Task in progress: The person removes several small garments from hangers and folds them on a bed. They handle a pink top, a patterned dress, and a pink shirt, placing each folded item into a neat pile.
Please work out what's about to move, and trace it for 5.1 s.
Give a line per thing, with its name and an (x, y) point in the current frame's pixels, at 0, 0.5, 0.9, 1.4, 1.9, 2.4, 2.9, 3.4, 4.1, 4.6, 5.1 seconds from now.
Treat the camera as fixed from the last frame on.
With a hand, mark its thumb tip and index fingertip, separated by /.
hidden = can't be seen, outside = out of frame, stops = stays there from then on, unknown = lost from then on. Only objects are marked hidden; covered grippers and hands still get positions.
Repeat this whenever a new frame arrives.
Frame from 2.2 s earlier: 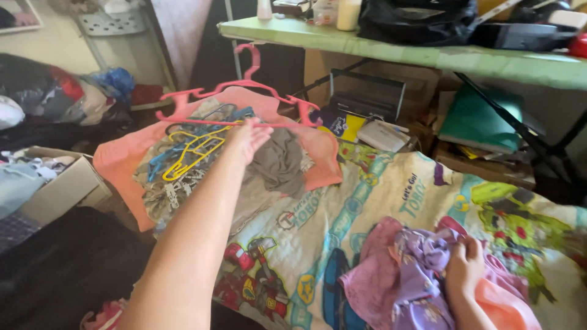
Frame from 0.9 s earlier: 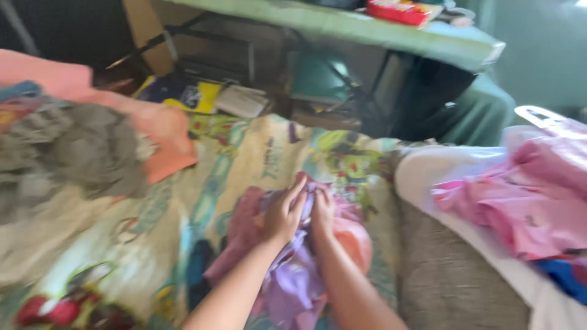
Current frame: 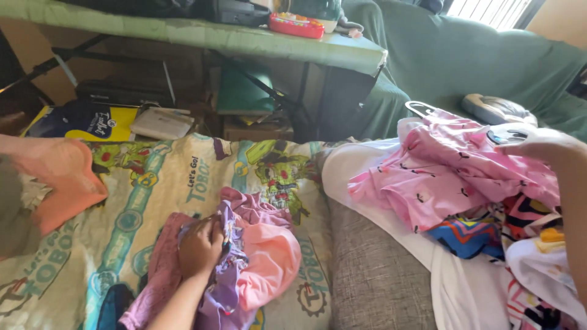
black plastic hanger: (506, 139) (476, 97) (359, 18) (148, 183) (180, 150) (185, 134) (93, 119) outside outside outside outside
pink cherry-print top: (449, 172) (452, 151) (335, 104) (210, 215) (174, 193) (167, 189) (242, 259) (192, 284) (214, 247) (200, 240) (231, 240)
bundle of purple, mauve and peach clothes: (229, 266) (226, 267) (231, 318) stops
left hand: (217, 223)/(216, 216) (218, 223)/(218, 216) (185, 176)/(164, 159) (110, 165)/(108, 148) outside (21, 179)/(34, 174) (214, 214)/(222, 192) (46, 191)/(45, 187) outside outside (136, 223)/(128, 204)
right hand: (499, 145)/(502, 132) (504, 102)/(520, 99) (381, 34)/(379, 22) (192, 147)/(187, 143) (222, 112)/(207, 109) (264, 71)/(256, 68) (241, 36)/(238, 29) (108, 136)/(126, 100) (141, 285)/(137, 261) (136, 278)/(131, 254) (189, 250)/(178, 242)

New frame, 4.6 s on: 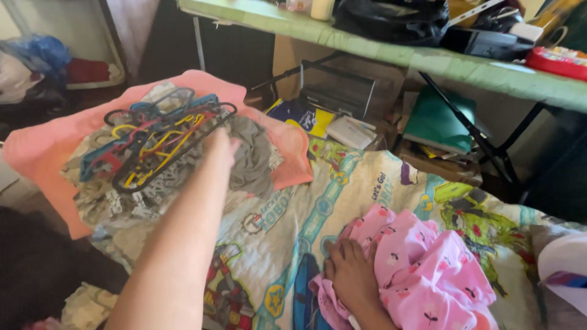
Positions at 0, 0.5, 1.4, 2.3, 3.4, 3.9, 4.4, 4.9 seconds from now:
black plastic hanger: (172, 145) (171, 162) stops
black plastic hanger: hidden hidden hidden outside (548, 99) (540, 170) (547, 192) (581, 204)
pink cherry-print top: (427, 270) (451, 292) outside stops
multicolored zigzag dress: outside outside outside outside (570, 247) outside outside outside
left hand: (227, 129)/(225, 132) (354, 223)/(351, 204) (463, 302)/(461, 269) (530, 237)/(503, 180) (306, 97)/(310, 100) (445, 155)/(433, 152) (375, 120)/(367, 118) (379, 143)/(364, 146)
right hand: (327, 264)/(329, 243) (362, 262)/(355, 250) outside outside outside outside/(573, 123) outside outside

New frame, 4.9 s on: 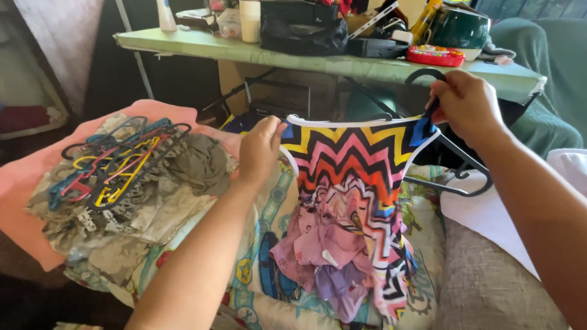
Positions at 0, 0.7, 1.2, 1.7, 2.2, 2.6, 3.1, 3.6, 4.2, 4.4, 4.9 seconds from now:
black plastic hanger: (413, 142) (399, 150) (369, 142) (390, 137) (403, 152) (395, 156) (374, 183) (380, 169) (312, 142) (299, 136) (198, 121)
multicolored zigzag dress: (353, 183) (357, 205) (355, 205) (357, 199) (363, 202) (350, 201) (345, 214) (354, 209) (361, 237) stops
left hand: (285, 125)/(276, 129) (303, 149)/(302, 144) (331, 148)/(330, 145) (316, 147)/(321, 149) (303, 164)/(303, 160) (278, 160)/(279, 162) (276, 169)/(275, 171) (295, 175)/(297, 178) (311, 163)/(310, 161) (298, 151)/(298, 150) (204, 136)/(207, 135)
right hand: (432, 88)/(431, 97) (413, 93)/(406, 100) (397, 133)/(396, 120) (404, 140)/(404, 128) (416, 148)/(412, 141) (411, 127)/(403, 138) (393, 160)/(391, 167) (434, 145)/(421, 156) (356, 175)/(352, 159) (361, 197)/(361, 168) (383, 228)/(377, 229)

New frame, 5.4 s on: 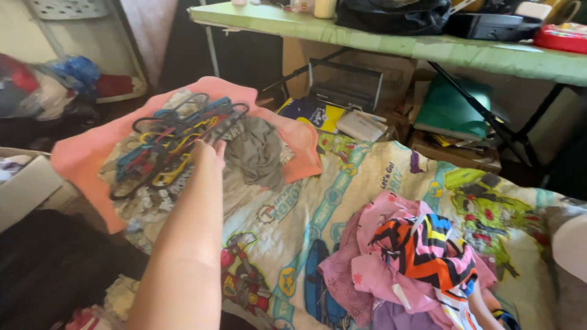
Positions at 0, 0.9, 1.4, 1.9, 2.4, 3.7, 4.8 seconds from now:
black plastic hanger: (179, 151) (281, 164) stops
pink cherry-print top: (390, 261) (390, 261) (390, 261) (390, 261) (380, 235) (252, 163) (267, 169)
multicolored zigzag dress: (429, 257) (471, 295) (471, 295) (471, 295) (422, 252) (299, 191) (354, 235)
bundle of purple, mauve and peach clothes: (385, 310) (385, 310) (385, 310) (385, 310) (380, 309) (251, 215) (242, 226)
left hand: (194, 139)/(200, 139) (459, 251)/(454, 242) (457, 252)/(449, 239) (458, 246)/(448, 226) (402, 240)/(353, 206) (257, 192)/(255, 158) (332, 195)/(325, 190)
right hand: (402, 228)/(387, 230) outside outside (528, 278)/(531, 239) (432, 254)/(450, 234) (322, 233)/(341, 213) (368, 217)/(368, 204)

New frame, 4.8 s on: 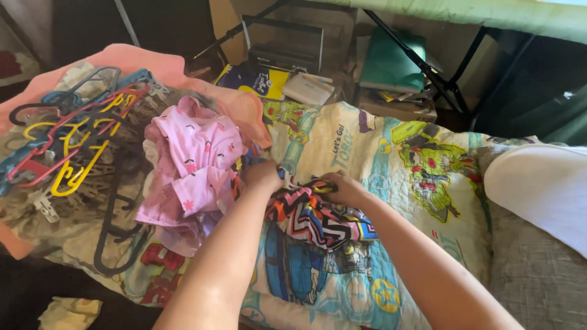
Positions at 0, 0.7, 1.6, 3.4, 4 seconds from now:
multicolored zigzag dress: (312, 215) (392, 112) (512, 122) outside (345, 238)
left hand: (283, 176)/(275, 171) outside outside outside (276, 301)/(283, 293)
right hand: (324, 194)/(322, 179) (518, 39)/(507, 28) outside outside (472, 252)/(468, 253)

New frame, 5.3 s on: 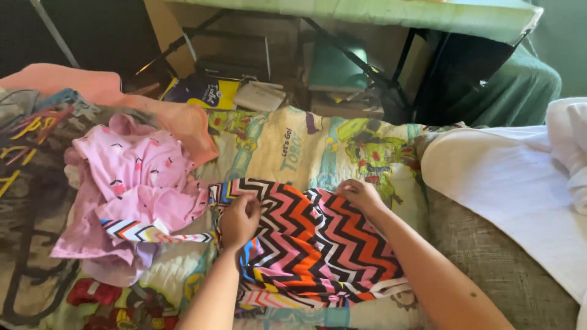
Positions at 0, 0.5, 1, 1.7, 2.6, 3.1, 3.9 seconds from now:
multicolored zigzag dress: (307, 243) (309, 240) (305, 246) (307, 236) (299, 223) (299, 242) (301, 221)
left hand: (257, 205)/(253, 200) (265, 200)/(261, 178) (251, 183)/(239, 177) (237, 168)/(229, 166) (316, 305)/(312, 267) (273, 307)/(281, 296) (230, 214)/(232, 212)
right hand: (342, 192)/(343, 187) (380, 180)/(383, 181) (372, 174)/(373, 181) (374, 181)/(371, 177) (339, 258)/(336, 251) (367, 302)/(360, 287) (371, 245)/(373, 239)

